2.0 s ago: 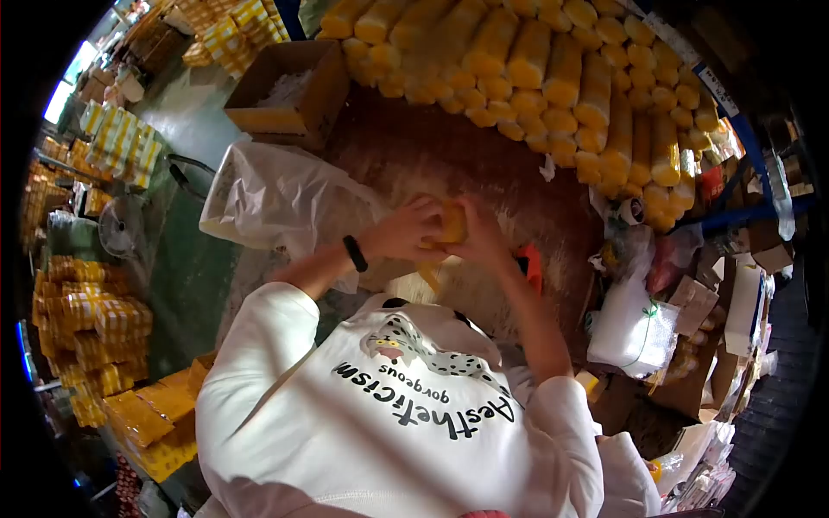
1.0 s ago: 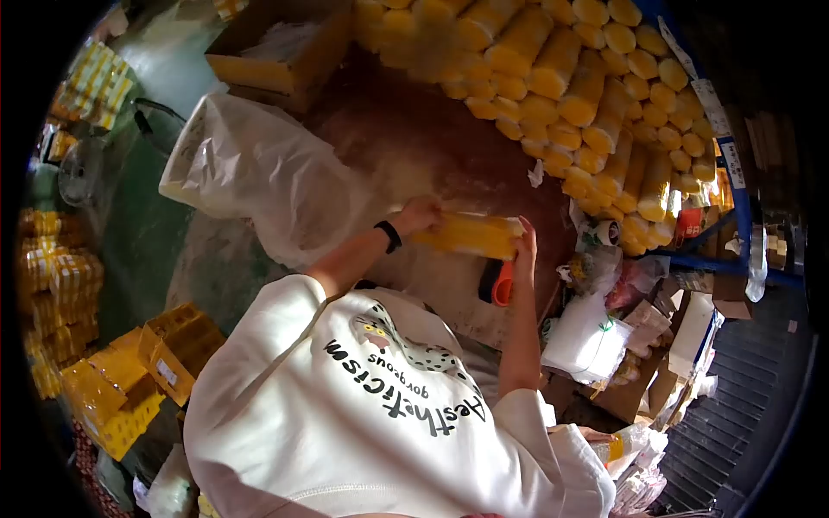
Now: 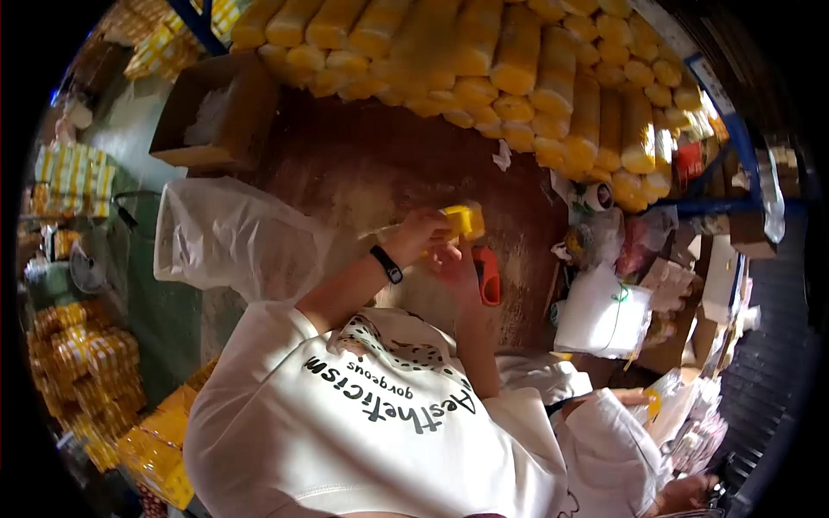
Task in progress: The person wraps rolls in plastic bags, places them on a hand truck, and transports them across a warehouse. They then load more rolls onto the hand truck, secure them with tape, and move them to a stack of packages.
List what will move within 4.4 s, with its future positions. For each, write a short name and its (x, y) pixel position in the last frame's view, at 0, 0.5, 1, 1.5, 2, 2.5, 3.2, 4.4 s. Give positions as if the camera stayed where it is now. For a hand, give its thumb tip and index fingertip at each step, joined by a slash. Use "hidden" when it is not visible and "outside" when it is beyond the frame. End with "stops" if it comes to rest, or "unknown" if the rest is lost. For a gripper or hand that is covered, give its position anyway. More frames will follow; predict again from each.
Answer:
yellow-taped wrapped roll: (453, 224) (439, 234) (433, 233) (436, 232) (437, 229) (417, 233) (599, 113) hidden
large translucent plastic bag: (240, 240) (240, 240) (240, 240) (240, 240) (240, 240) (240, 240) (240, 240) (222, 241)
left hand: (450, 224)/(450, 224) (423, 238)/(421, 238) (412, 240)/(402, 238) (403, 243)/(378, 232) (413, 246)/(413, 221) (407, 257)/(416, 246) (550, 220)/(556, 189) (144, 245)/(139, 249)
right hand: (462, 238)/(445, 241) (481, 252)/(478, 246) (464, 249)/(468, 219) (411, 268)/(400, 242) (453, 242)/(462, 221) (434, 298)/(444, 277) (608, 114)/(637, 97) (285, 300)/(284, 302)

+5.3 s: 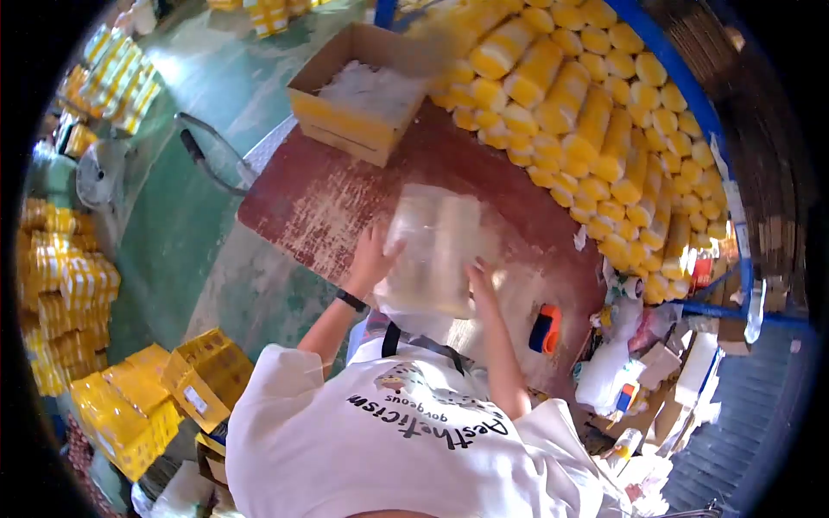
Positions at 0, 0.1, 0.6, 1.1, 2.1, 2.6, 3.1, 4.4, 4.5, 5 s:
large translucent plastic bag: (430, 253) (428, 248) (425, 248) (515, 278) (678, 314) (688, 300) (637, 271) (318, 397) (307, 405) (303, 401)
cream-colored roll: (451, 253) (440, 249) (418, 236) (457, 264) (529, 317) stops
left hand: (403, 246)/(390, 229) (413, 252)/(400, 232) (443, 322)/(457, 287) (525, 314)/(527, 315) (610, 262)/(610, 254) (509, 265)/(507, 263) (546, 282)/(551, 260) (330, 428)/(325, 423) (311, 430)/(307, 426) (304, 433)/(302, 431)
right hand: (469, 266)/(476, 259) (456, 252)/(459, 250) (452, 231)/(452, 218) (577, 242)/(573, 237) (745, 307)/(737, 309) (739, 320)/(736, 315) (682, 367)/(684, 360) (342, 400)/(338, 400) (353, 395)/(349, 395) (398, 393)/(397, 393)

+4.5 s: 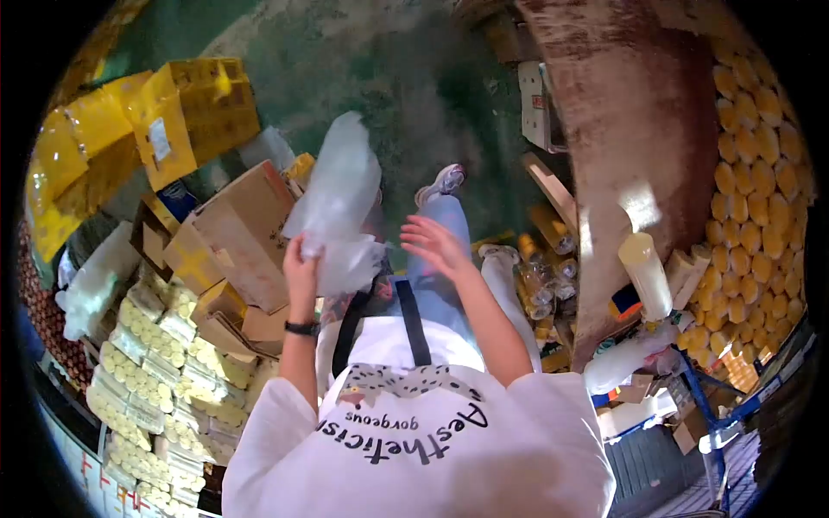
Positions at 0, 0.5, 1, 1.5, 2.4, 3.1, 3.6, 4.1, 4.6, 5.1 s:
large translucent plastic bag: (337, 201) (321, 194) (343, 195) (363, 231) (477, 192) (479, 214) (429, 308) (374, 429) (481, 400) (494, 292)
bubble wrap sheet: (266, 148) (266, 148) (266, 148) (266, 148) (266, 148) (287, 105) (196, 198) (212, 483) (464, 459) (260, 150)
left hand: (320, 246)/(314, 236) (295, 240)/(294, 236) (356, 250)/(358, 250) (324, 248)/(324, 245) (289, 139)/(267, 145) (280, 117)/(282, 110) (233, 226)/(225, 211) (271, 452)/(283, 435) (160, 396)/(193, 378) (194, 164)/(187, 150)
right hand: (425, 222)/(413, 218) (446, 244)/(442, 243) (383, 226)/(391, 203) (356, 259)/(368, 249) (467, 191)/(473, 191) (491, 196)/(494, 196) (442, 258)/(441, 257) (376, 417)/(370, 403) (544, 378)/(520, 366) (539, 280)/(538, 269)

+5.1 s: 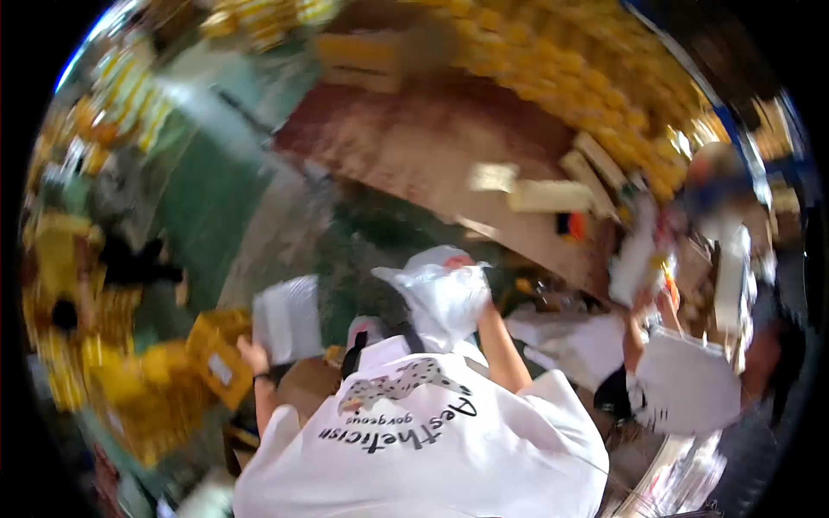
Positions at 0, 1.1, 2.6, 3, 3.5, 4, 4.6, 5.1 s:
large translucent plastic bag: (440, 295) (412, 234) (418, 408) (415, 423) (386, 420) (353, 379) (478, 171) (513, 98)
left hand: (255, 339)/(247, 335) (401, 229)/(403, 214) (434, 402)/(413, 388) (415, 454)/(375, 439) (401, 439)/(381, 432) (364, 403)/(341, 393) (480, 212)/(448, 181) (358, 120)/(368, 124)
right hand: (454, 267)/(449, 263) (628, 210)/(634, 207) (438, 386)/(436, 379) (429, 403)/(420, 403) (388, 428)/(382, 415) (406, 407)/(383, 358) (472, 215)/(474, 197) (482, 109)/(493, 109)

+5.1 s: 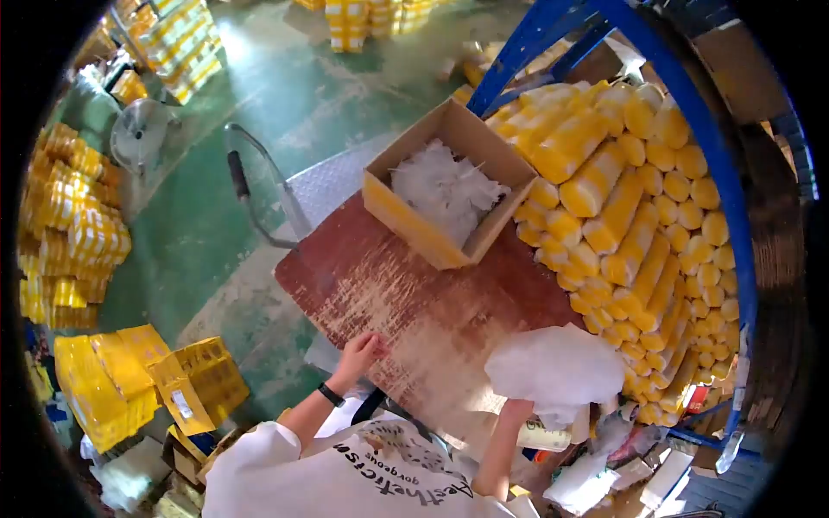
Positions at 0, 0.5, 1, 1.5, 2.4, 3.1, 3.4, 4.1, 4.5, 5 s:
large translucent plastic bag: (554, 370) (579, 292) (474, 170) (474, 170) (474, 170) (474, 170) (474, 170) (474, 170) hidden hidden
gray platform hand truck: (324, 188) (324, 188) (324, 188) (324, 188) (324, 188) (324, 188) (324, 188) (324, 188) (304, 184) (255, 188)
left hand: (375, 337)/(386, 341) (386, 280)/(396, 281) (376, 285)/(389, 285) (415, 463)/(425, 429) outside (174, 512)/(160, 501) (109, 429)/(98, 409) (78, 250)/(89, 229) (97, 225)/(102, 218) (95, 271)/(97, 266)
right hand: (515, 375)/(528, 370) (509, 275)/(522, 275) (459, 265)/(474, 249) (420, 440)/(414, 434) outside (171, 499)/(172, 501) (105, 417)/(108, 419) (97, 231)/(101, 227) (225, 181)/(229, 181) (182, 153)/(184, 151)

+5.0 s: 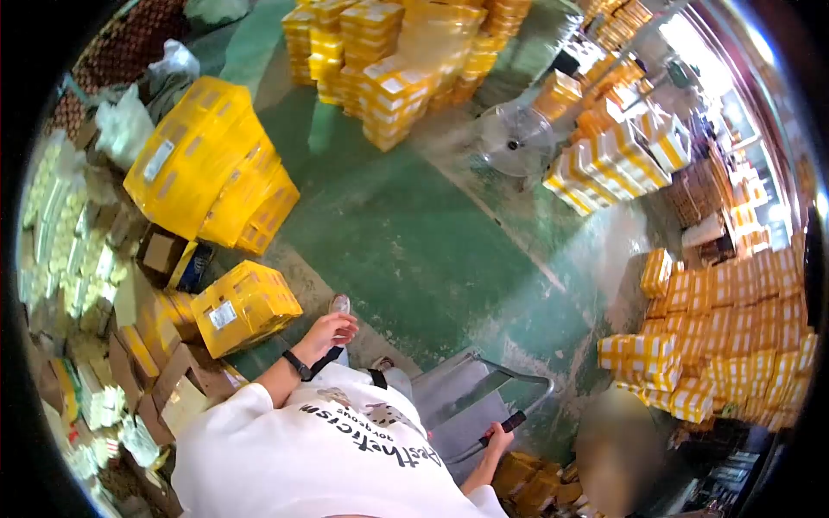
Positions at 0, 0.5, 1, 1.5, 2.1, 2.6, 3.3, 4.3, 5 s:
gray platform hand truck: (460, 408) (437, 299) (399, 218) (354, 203) (344, 187) (324, 151) (294, 111) (217, 94) (206, 93)
left hand: (347, 322)/(355, 321) (277, 233)/(284, 232) (285, 218)/(280, 206) (364, 247)/(364, 234) (347, 205)/(348, 194) (323, 151)/(322, 144) (288, 90)/(286, 89) (207, 70)/(205, 69) (171, 85)/(171, 86)
right hand: (496, 422)/(498, 426) (474, 276)/(479, 281) (368, 259)/(372, 248) (406, 222)/(395, 217) (390, 182)/(378, 181) (362, 135)/(351, 131) (318, 69)/(311, 73) (229, 51)/(227, 53) (186, 66)/(189, 67)

